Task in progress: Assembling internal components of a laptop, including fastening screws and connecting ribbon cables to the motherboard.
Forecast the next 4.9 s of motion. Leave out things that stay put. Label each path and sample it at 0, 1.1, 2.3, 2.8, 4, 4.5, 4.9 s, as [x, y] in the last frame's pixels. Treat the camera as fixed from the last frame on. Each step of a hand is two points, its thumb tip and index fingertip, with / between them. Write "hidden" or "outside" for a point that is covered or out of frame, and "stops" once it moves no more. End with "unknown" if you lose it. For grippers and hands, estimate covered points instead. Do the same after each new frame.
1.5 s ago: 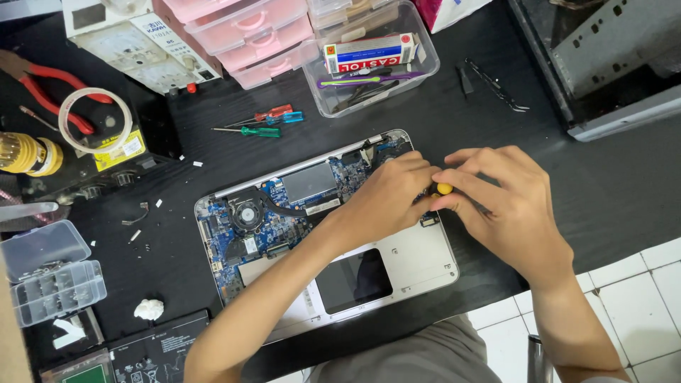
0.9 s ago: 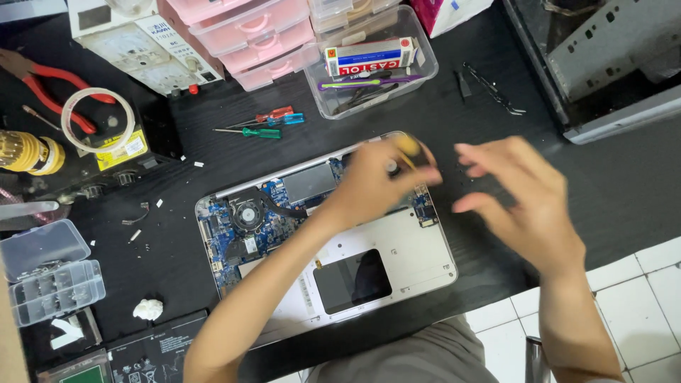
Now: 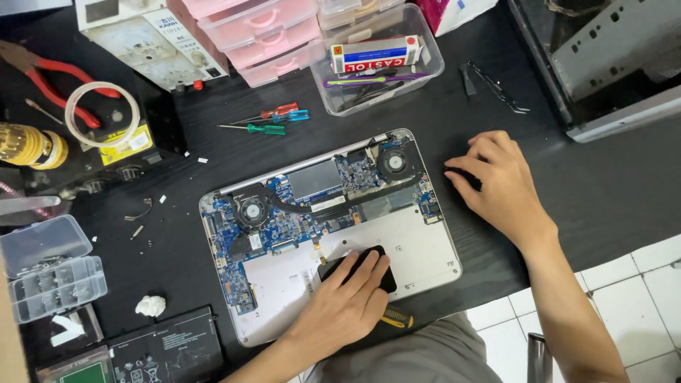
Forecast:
yellow and black screwdriver: [395, 318] [301, 258] [351, 289] [322, 218] [402, 145] [406, 149] [420, 129]
tiny black screw: hidden hidden [431, 241] [407, 237] hidden hidden hidden
left hand: [382, 288]/[369, 304] [323, 276]/[350, 244] [388, 289]/[375, 267] [325, 223]/[331, 210] [411, 156]/[402, 146] [416, 161]/[408, 148] [438, 145]/[433, 136]
right hand: [448, 173]/[448, 164] [466, 221]/[458, 226] [442, 245]/[425, 242] [521, 203]/[507, 202] [456, 159]/[454, 154] [455, 160]/[453, 155] [492, 158]/[478, 138]

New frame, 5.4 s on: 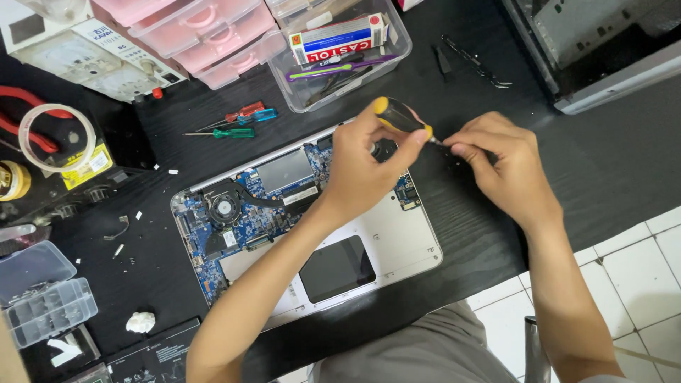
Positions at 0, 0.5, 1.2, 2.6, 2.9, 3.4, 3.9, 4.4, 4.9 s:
yellow and black screwdriver: [403, 119] [364, 127] [356, 131] [305, 160] [329, 211] [358, 255] [355, 254] [364, 245] [346, 231]
left hand: [422, 133]/[420, 127] [386, 139]/[380, 132] [378, 144]/[374, 132] [334, 175]/[326, 158] [365, 223]/[355, 199] [396, 260]/[382, 233] [392, 255]/[379, 231] [386, 239]/[380, 224] [377, 229]/[362, 211]
right hand: [453, 142]/[444, 143] [471, 147]/[462, 139] [461, 160]/[462, 162] [428, 180]/[437, 162] [434, 217]/[444, 196] [448, 229]/[455, 199] [437, 222]/[450, 197] [423, 193]/[418, 185] [419, 205]/[432, 178]

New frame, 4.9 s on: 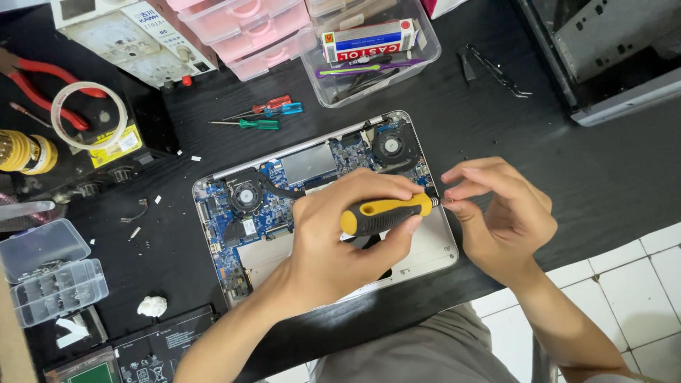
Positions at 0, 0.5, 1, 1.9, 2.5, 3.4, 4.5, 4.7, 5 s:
yellow and black screwdriver: [388, 214] [393, 217] [386, 210] [380, 202] [381, 202] [400, 137] [417, 141] [425, 142] [430, 145]
left hand: [418, 214]/[408, 194] [421, 217]/[411, 197] [417, 211]/[405, 192] [412, 207]/[398, 182] [411, 204]/[400, 182] [414, 151]/[401, 144] [426, 155]/[418, 139] [428, 159]/[430, 140] [446, 165]/[425, 150]
right hand: [450, 199]/[464, 173] [450, 198]/[467, 176] [449, 198]/[466, 173] [437, 193]/[452, 166] [432, 194]/[452, 166] [458, 154]/[456, 141] [459, 153]/[457, 138] [457, 159]/[438, 115] [416, 155]/[427, 134]

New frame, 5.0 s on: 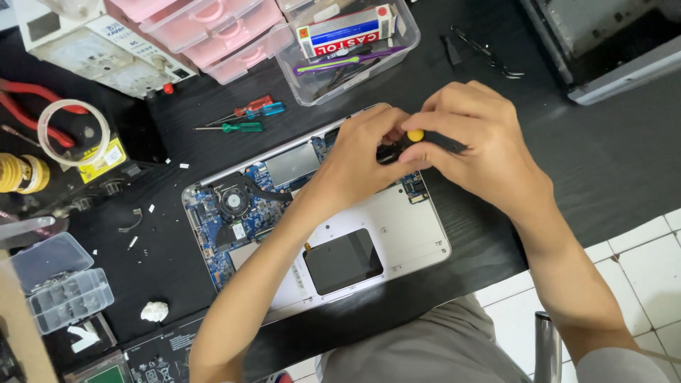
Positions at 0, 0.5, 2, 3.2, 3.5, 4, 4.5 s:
left hand: [431, 158]/[409, 143] [422, 149]/[405, 147] [432, 159]/[411, 144] [413, 154]/[413, 145] [422, 150]/[413, 143] stops
right hand: [396, 150]/[405, 128] [401, 138]/[411, 127] [410, 135]/[397, 127] [404, 139]/[403, 124] [408, 139]/[394, 113] [408, 143]/[397, 125] [409, 137]/[395, 124]

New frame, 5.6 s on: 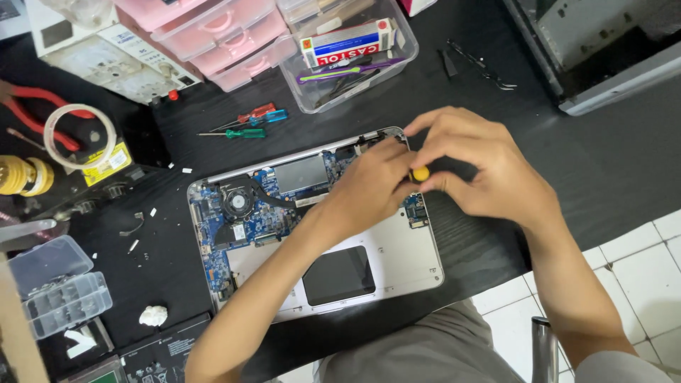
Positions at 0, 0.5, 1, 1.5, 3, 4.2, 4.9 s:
yellow and black screwdriver: [418, 174] [418, 160] [417, 152] [422, 148] [424, 146] [417, 143] [411, 131]
left hand: [422, 183]/[417, 172] [417, 175]/[420, 163] [430, 167]/[405, 167] [419, 165]/[410, 169] [438, 180]/[429, 142] [417, 161]/[417, 149] [420, 152]/[419, 142]
right hand: [412, 177]/[417, 168] [423, 168]/[413, 152] [418, 152]/[407, 140] [428, 156]/[407, 136] [413, 161]/[402, 124] [431, 164]/[429, 161] [422, 168]/[417, 157]

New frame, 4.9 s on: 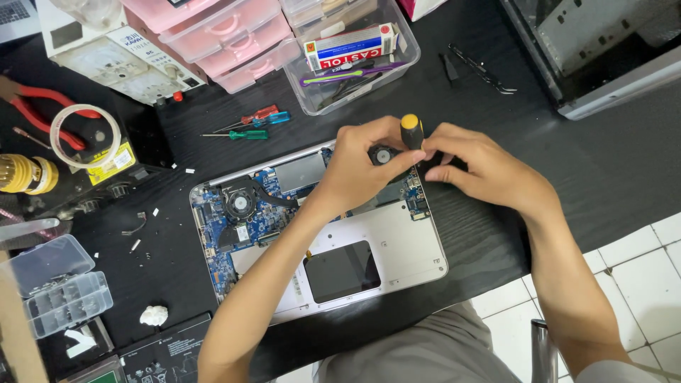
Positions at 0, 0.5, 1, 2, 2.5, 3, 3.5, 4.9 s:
yellow and black screwdriver: [412, 133] [322, 136] [54, 282] [69, 308] [70, 365] [102, 344] [94, 354] [218, 309]
tiny screw: hidden hidden hidden hidden hidden [190, 335] [182, 352] [284, 321]
left hand: [420, 153]/[419, 143] [343, 158]/[343, 147] [87, 271]/[88, 278] [127, 278]/[124, 275] [166, 318]/[135, 300] [188, 341]/[174, 301] [180, 359]/[170, 311] [280, 321]/[291, 298]
right hand: [423, 169]/[418, 159] [437, 152]/[435, 144] [471, 164]/[466, 170] [470, 162]/[465, 161] [472, 159]/[466, 160] [474, 157]/[470, 158] [475, 157]/[469, 155] [470, 158]/[465, 152]

